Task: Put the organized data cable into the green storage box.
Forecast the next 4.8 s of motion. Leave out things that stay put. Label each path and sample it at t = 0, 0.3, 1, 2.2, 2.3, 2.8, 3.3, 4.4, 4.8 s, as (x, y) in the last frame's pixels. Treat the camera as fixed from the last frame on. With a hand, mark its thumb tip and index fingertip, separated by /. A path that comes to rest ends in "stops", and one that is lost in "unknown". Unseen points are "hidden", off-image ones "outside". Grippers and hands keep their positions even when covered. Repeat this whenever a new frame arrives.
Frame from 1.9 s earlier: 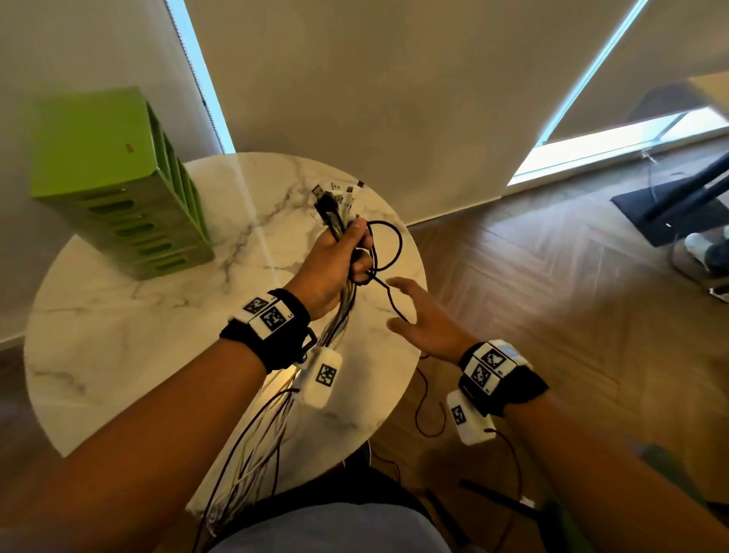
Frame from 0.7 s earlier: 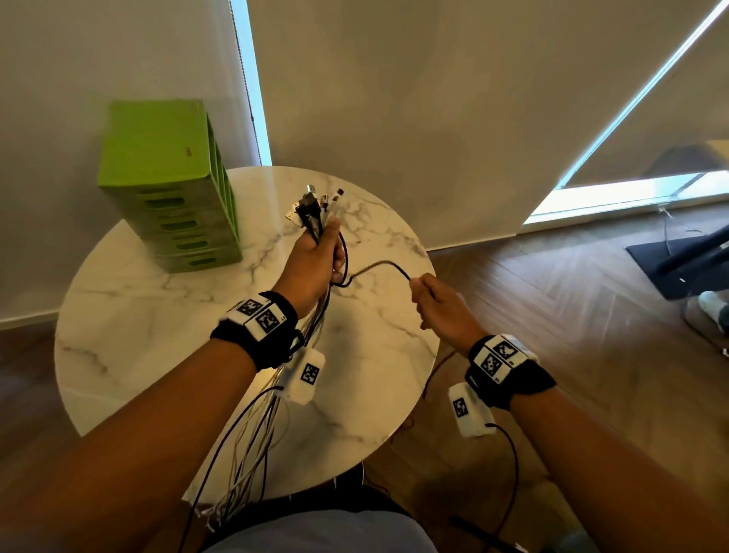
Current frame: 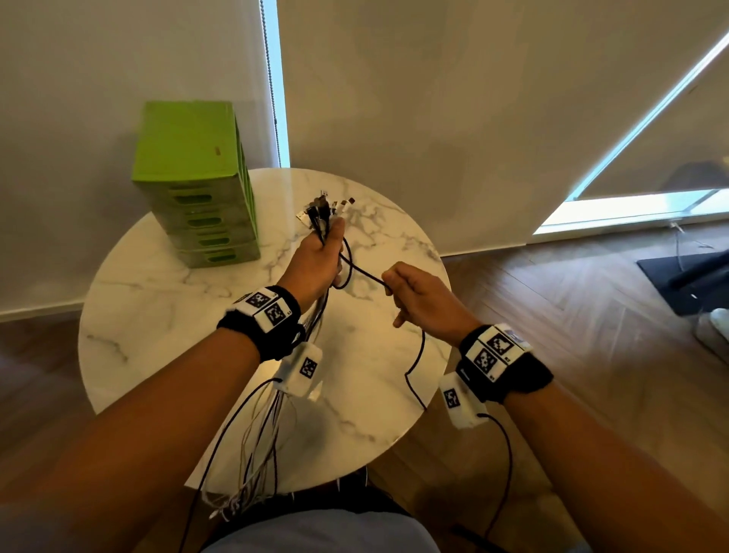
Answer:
bundle of black and white data cables: (318, 314) (316, 320) (309, 316) (294, 328) (285, 330) (164, 364) outside (166, 331) (196, 338)
left hand: (339, 216)/(335, 251) (336, 218)/(332, 254) (336, 214)/(332, 252) (338, 228)/(353, 255) (322, 229)/(336, 249) (162, 327)/(215, 315) outside (80, 280)/(134, 271) (136, 201)/(150, 194)
right hand: (387, 272)/(389, 293) (413, 320)/(415, 307) (393, 328)/(395, 324) (304, 304)/(293, 289) (290, 294)/(277, 285) (136, 335)/(140, 323) outside (145, 256)/(151, 259) (153, 280)/(168, 291)

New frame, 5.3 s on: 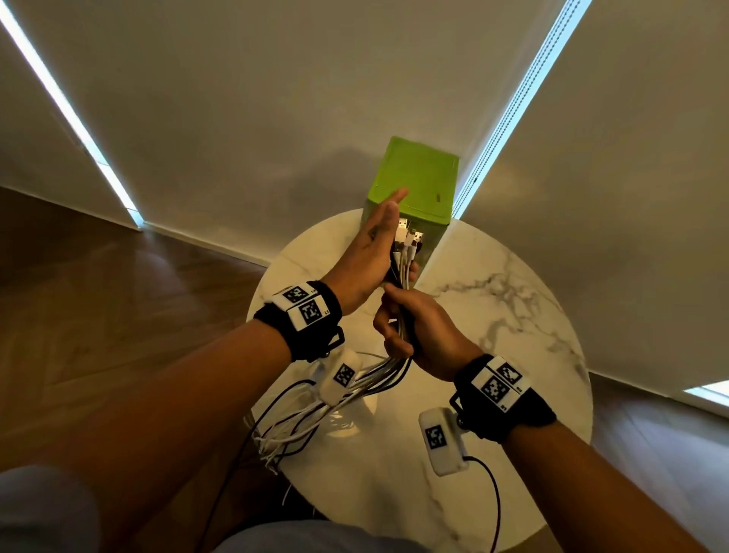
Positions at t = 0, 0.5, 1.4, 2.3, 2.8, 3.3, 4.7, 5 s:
bundle of black and white data cables: (395, 363) (406, 372) (411, 386) (433, 400) (440, 383) (442, 371) (409, 319) (407, 335)
left hand: (392, 202)/(416, 197) (453, 254)/(437, 245) (445, 243)/(429, 259) (447, 244)/(465, 268) (437, 403)/(427, 398) (410, 368)/(391, 386) (396, 291)/(399, 286) (400, 290)/(404, 283)
right hand: (386, 287)/(390, 313) (398, 311)/(416, 322) (398, 312)/(420, 337) (436, 303)/(429, 345) (461, 280)/(470, 316) (437, 294)/(421, 302) (416, 325)/(408, 337) (381, 351)/(389, 333)

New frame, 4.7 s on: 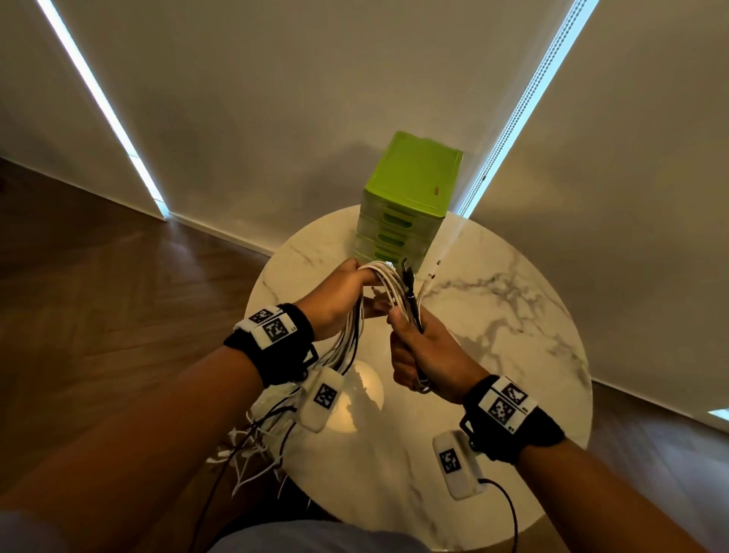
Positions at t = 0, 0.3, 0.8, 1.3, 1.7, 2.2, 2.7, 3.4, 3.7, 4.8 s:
bundle of black and white data cables: (390, 302) (388, 319) (386, 312) (407, 297) (428, 273) (422, 287) (377, 338) (400, 320) (387, 318) (401, 303)
left hand: (380, 276)/(384, 271) (385, 276)/(390, 269) (385, 270)/(388, 262) (386, 260)/(390, 235) (398, 349)/(382, 369) (351, 351)/(356, 338) (369, 332)/(362, 279) (350, 304)/(345, 316) (356, 281)/(363, 278) (384, 285)/(378, 262)
right hand: (393, 307)/(384, 318) (359, 331)/(371, 316) (357, 331)/(360, 314) (380, 304)/(380, 313) (403, 257)/(402, 268) (404, 263)/(408, 281) (348, 360)/(369, 364) (381, 339)/(382, 340) (355, 330)/(361, 317) (370, 317)/(371, 301)

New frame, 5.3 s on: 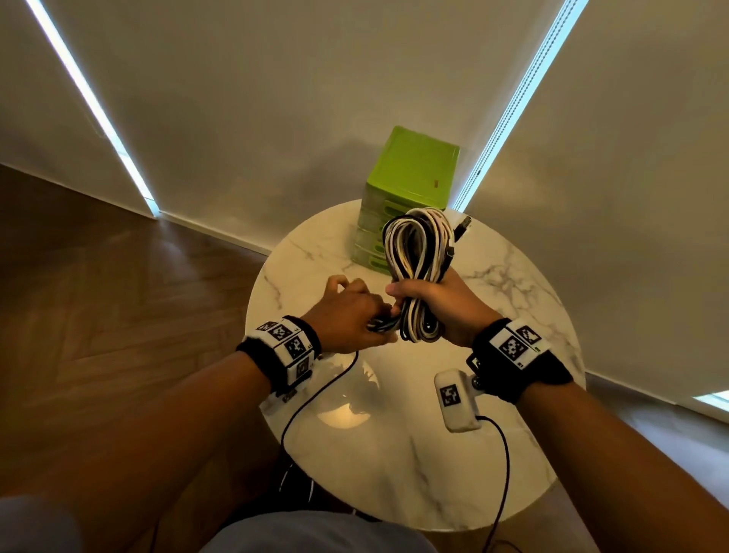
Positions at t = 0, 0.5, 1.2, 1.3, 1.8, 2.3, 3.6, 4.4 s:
bundle of black and white data cables: (418, 275) (442, 265) (440, 294) (440, 299) (426, 308) (421, 304) (442, 309) (461, 288)
left hand: (397, 336)/(387, 323) (384, 285)/(423, 331) (413, 284)/(434, 295) (414, 284)/(439, 294) (423, 276)/(424, 291) (420, 272)/(416, 282) (404, 257)/(409, 268) (409, 286)/(426, 309)
right hand: (390, 287)/(392, 289) (407, 268)/(409, 269) (420, 301)/(414, 297) (416, 306)/(407, 300) (398, 329)/(397, 318) (396, 326)/(392, 320) (410, 320)/(409, 298) (425, 295)/(423, 296)

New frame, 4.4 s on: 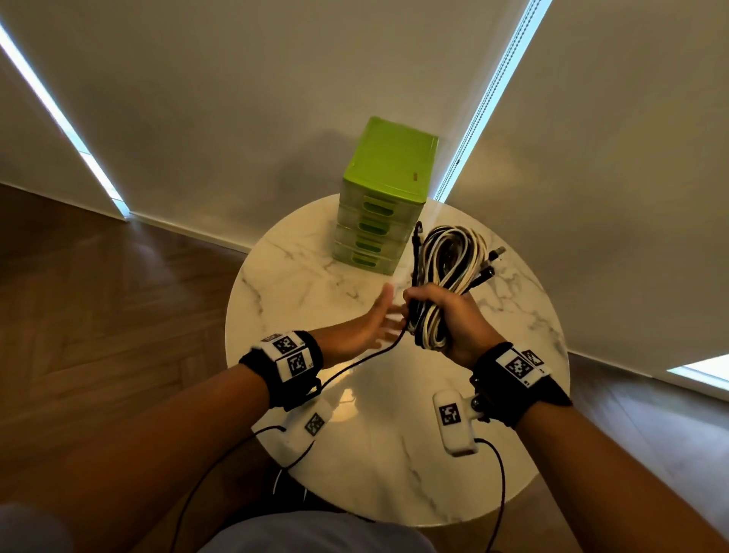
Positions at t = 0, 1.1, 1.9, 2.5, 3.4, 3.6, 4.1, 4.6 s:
bundle of black and white data cables: (444, 285) (401, 301) (426, 280) (427, 276) (407, 301) (400, 304) (412, 306) (444, 291)
left hand: (391, 286)/(410, 307) (373, 237)/(373, 244) (369, 271)/(382, 275) (379, 316)/(365, 318) (358, 232)/(378, 244) (350, 235)/(378, 253) (364, 235)/(390, 254) (378, 269)/(389, 266)
right hand: (408, 295)/(406, 295) (372, 319)/(372, 298) (391, 292)/(392, 285) (390, 287)/(393, 289) (385, 320)/(387, 294) (370, 326)/(377, 281) (386, 322)/(386, 301) (419, 300)/(423, 288)

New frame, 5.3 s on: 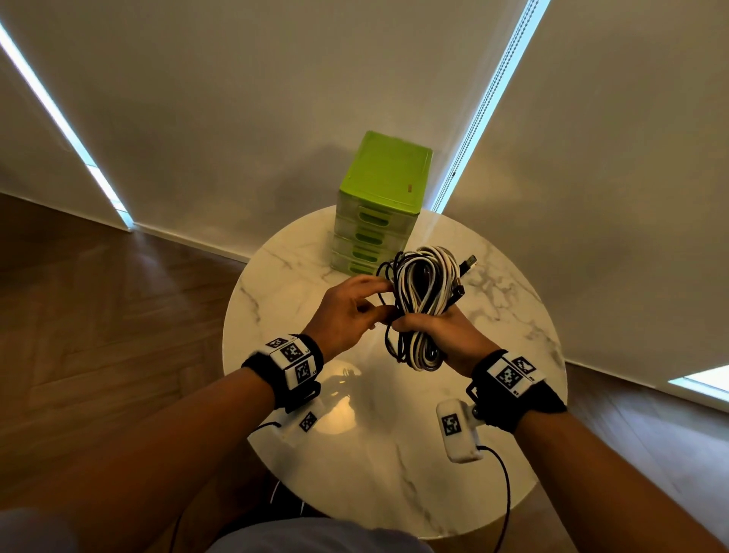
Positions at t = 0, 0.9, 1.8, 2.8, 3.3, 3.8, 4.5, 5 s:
bundle of black and white data cables: (423, 306) (439, 297) (419, 314) (409, 299) (408, 305) (406, 315) (359, 295) (347, 295)
translucent drawer with green handle: (359, 268) (359, 268) (359, 268) (359, 268) (363, 271) (351, 299) (344, 318) (344, 318)
left hand: (391, 310)/(396, 282) (381, 301)/(393, 325) (399, 304)/(418, 310) (355, 265)/(366, 274) (363, 267)/(368, 274) (346, 313)/(349, 323) (315, 321)/(305, 320) (325, 289)/(320, 289)
right hand: (395, 324)/(387, 298) (408, 312)/(409, 308) (397, 337)/(400, 318) (388, 313)/(393, 290) (389, 322)/(393, 301) (390, 334)/(394, 309) (342, 306)/(351, 295) (328, 300)/(335, 298)

